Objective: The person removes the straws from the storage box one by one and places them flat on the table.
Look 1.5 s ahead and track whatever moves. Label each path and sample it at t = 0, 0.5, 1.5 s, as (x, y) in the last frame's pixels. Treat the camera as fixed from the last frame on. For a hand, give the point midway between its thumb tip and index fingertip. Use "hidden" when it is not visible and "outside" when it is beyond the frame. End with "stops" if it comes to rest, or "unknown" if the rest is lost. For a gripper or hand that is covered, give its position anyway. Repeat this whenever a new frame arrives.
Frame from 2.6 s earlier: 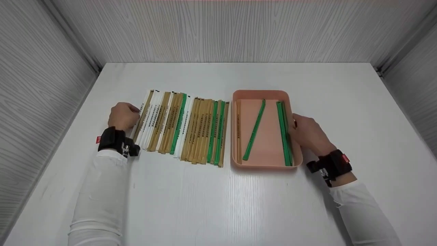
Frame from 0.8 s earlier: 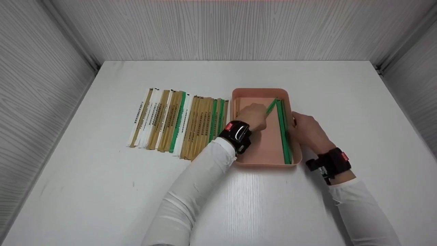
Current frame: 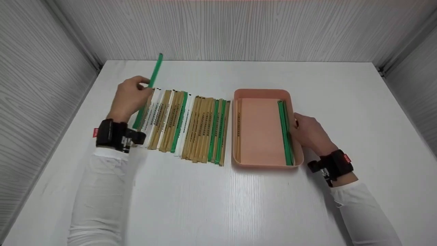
green wrapped straw: (149, 90) (134, 108) (144, 94)
left hand: (149, 83) (131, 104) (145, 95)

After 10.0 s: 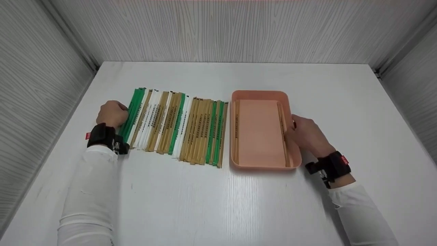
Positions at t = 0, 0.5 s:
left hand: (123, 108) (193, 80)

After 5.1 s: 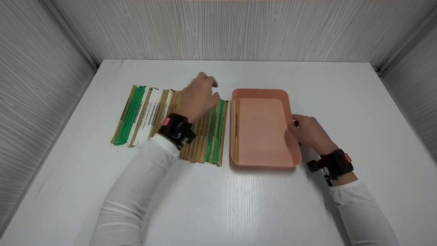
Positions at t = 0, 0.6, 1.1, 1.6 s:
brown wrapped straw: (237, 131) (238, 153) (259, 109) (256, 102)
left hand: (213, 89) (247, 117) (256, 113) (251, 102)

